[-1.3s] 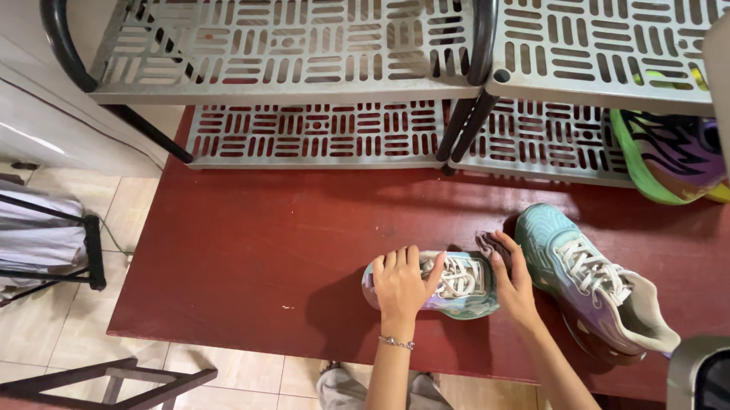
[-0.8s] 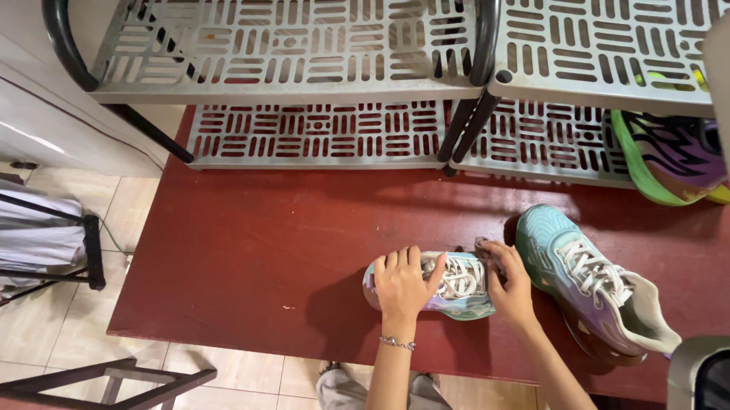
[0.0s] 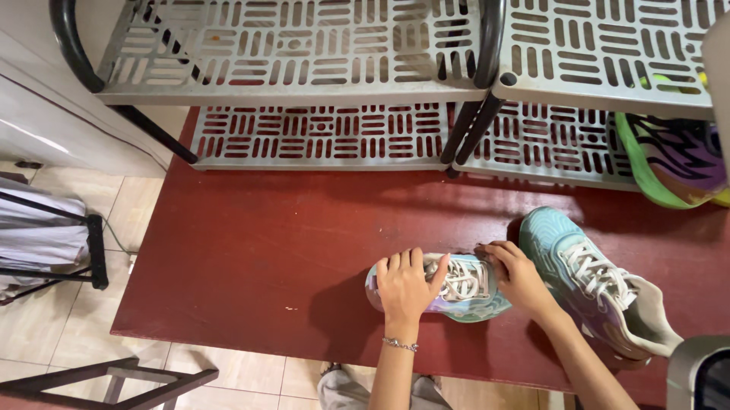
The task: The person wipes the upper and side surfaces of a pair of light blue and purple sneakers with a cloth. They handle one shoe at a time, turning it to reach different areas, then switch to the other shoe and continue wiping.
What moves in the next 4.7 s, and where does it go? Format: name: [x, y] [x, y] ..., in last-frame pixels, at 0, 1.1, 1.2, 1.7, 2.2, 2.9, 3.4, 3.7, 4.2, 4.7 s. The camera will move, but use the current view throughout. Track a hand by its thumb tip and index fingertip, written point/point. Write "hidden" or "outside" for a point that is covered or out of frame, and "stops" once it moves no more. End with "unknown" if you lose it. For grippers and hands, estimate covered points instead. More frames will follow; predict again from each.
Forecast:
small grey-purple cloth: [484, 253] [504, 298] [503, 301] [486, 257] [508, 254] [508, 296] [485, 321] [506, 255] [494, 262] [500, 294]
right hand: [494, 261]/[485, 248] [514, 335]/[500, 308] [512, 336]/[499, 311] [498, 287]/[483, 254] [522, 284]/[507, 249] [506, 328]/[501, 298] [492, 351]/[490, 320] [515, 283]/[514, 256] [498, 300]/[490, 269] [504, 330]/[493, 304]

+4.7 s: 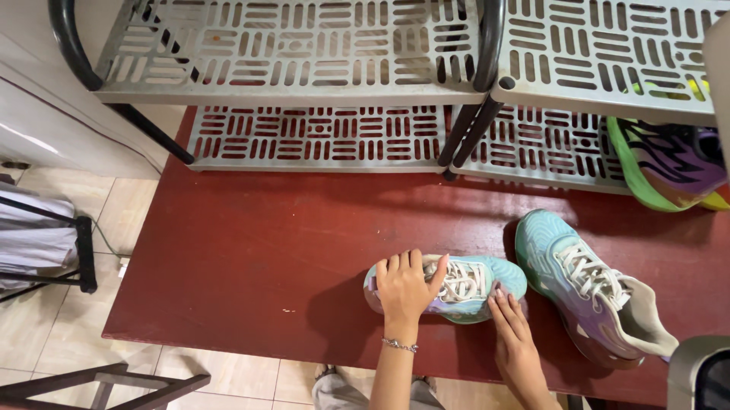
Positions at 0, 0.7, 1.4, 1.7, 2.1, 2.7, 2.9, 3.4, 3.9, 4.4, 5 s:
small grey-purple cloth: [498, 290] [486, 249] [499, 297] [490, 245] [497, 270] [497, 303] [496, 314] [489, 252] [463, 251] [490, 250] [498, 254]
right hand: [502, 327]/[492, 300] [493, 274]/[485, 251] [507, 327]/[501, 300] [495, 276]/[489, 246] [501, 311]/[492, 278] [505, 334]/[494, 310] [503, 344]/[496, 318] [486, 274]/[483, 254] [474, 260]/[462, 246] [498, 251]/[493, 242] [499, 258]/[494, 249]

